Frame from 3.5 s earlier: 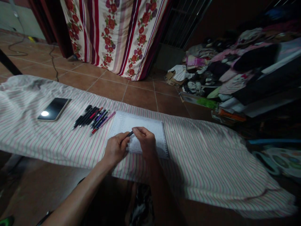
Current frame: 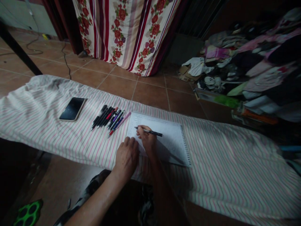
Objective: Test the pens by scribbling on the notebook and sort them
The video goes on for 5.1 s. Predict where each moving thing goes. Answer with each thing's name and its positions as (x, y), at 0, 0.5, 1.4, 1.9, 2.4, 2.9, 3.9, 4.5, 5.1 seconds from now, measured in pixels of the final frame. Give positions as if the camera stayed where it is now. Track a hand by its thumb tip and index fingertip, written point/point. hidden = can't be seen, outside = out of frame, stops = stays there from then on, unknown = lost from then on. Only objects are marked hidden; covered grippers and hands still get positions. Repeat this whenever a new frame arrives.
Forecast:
black pen with silver tip: (150, 131) (149, 132) (146, 131) (147, 132) (146, 131) (163, 132) (217, 147) (215, 149) (206, 148)
right hand: (140, 127)/(138, 127) (137, 129)/(138, 131) (135, 129)/(135, 131) (136, 129)/(137, 131) (136, 129)/(136, 131) (147, 128)/(148, 127) (207, 152)/(210, 148) (208, 154)/(208, 152) (191, 141)/(192, 137)

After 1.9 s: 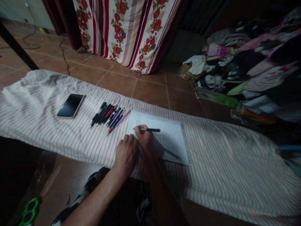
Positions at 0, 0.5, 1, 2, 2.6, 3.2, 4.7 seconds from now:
black pen with silver tip: (148, 130) (147, 130) (164, 130) (218, 146) (217, 148) (207, 148) (207, 148)
left hand: (135, 145)/(136, 145) (135, 145)/(136, 144) (135, 146)/(137, 146) (137, 147)/(137, 144) (137, 146)/(138, 144) (135, 145)/(137, 144) (108, 127)/(108, 128)
right hand: (136, 127)/(136, 129) (136, 127)/(136, 130) (147, 126)/(149, 125) (207, 151)/(210, 147) (208, 153)/(208, 151) (191, 140)/(193, 136) (148, 133)/(146, 131)

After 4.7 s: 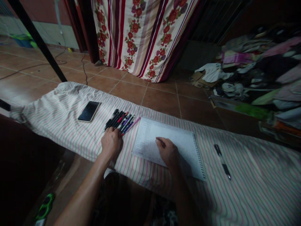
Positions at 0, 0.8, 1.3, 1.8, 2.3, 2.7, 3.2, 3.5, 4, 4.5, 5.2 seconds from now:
red pen with black grip: (119, 121) (119, 121) (119, 121) (119, 121) (119, 121) (120, 120) (120, 120) (121, 115) (145, 122) (157, 127) (148, 140)
left hand: (119, 133)/(119, 134) (118, 132)/(118, 131) (116, 130)/(114, 129) (114, 130)/(114, 129) (114, 130)/(112, 131) (113, 131)/(113, 131) (113, 130)/(114, 132) (116, 125)/(115, 129) (143, 137)/(141, 140) (148, 140)/(149, 144) (146, 143)/(148, 138)
right hand: (158, 141)/(155, 139) (158, 141)/(156, 140) (158, 141)/(156, 140) (158, 141)/(156, 140) (157, 142)/(155, 140) (157, 141)/(155, 140) (158, 142)/(155, 140) (158, 141)/(155, 140) (151, 138)/(146, 137) (155, 139)/(151, 136) (159, 140)/(158, 138)

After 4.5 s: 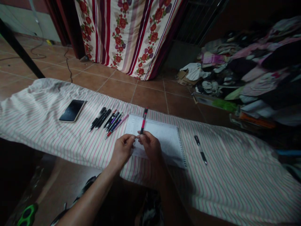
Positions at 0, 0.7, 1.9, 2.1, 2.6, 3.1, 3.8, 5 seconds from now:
red pen with black grip: (143, 123) (136, 136) (140, 138) (140, 138) (140, 139) (140, 139) stops
small pen tip cone: hidden hidden hidden hidden hidden hidden (152, 138) (166, 140)
left hand: (134, 136)/(136, 140) (133, 140)/(135, 135) (139, 141)/(139, 139) (140, 142)/(140, 139) (140, 142)/(140, 140) (139, 142)/(139, 139) (139, 142)/(139, 140) (139, 145)/(139, 143)
right hand: (141, 135)/(138, 132) (145, 135)/(144, 134) (150, 132)/(149, 133) (148, 134)/(148, 136) (149, 134)/(148, 137) (150, 133)/(148, 137) (152, 133)/(150, 134) (165, 141)/(165, 141)

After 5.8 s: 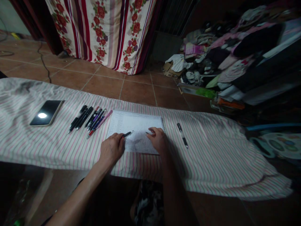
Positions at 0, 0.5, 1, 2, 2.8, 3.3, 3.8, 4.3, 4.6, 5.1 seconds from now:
right hand: (148, 134)/(149, 130) (147, 137)/(148, 131) (146, 129)/(145, 130) (129, 130)/(130, 135) (127, 129)/(128, 133) (129, 130)/(127, 131) (127, 130)/(129, 132) stops

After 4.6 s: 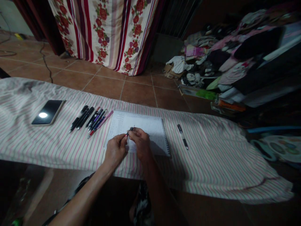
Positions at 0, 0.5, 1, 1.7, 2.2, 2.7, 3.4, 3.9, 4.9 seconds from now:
red pen with black grip: (127, 134) (128, 135) (128, 134) (127, 134) (127, 134) (127, 135) (126, 135) (123, 139) (123, 142)
right hand: (129, 131)/(130, 130) (129, 131)/(130, 131) (129, 131)/(132, 128) (129, 131)/(134, 124) (130, 131)/(135, 123) (131, 130)/(137, 123) (132, 130)/(136, 124) (131, 130)/(135, 124) (145, 127)/(147, 124)

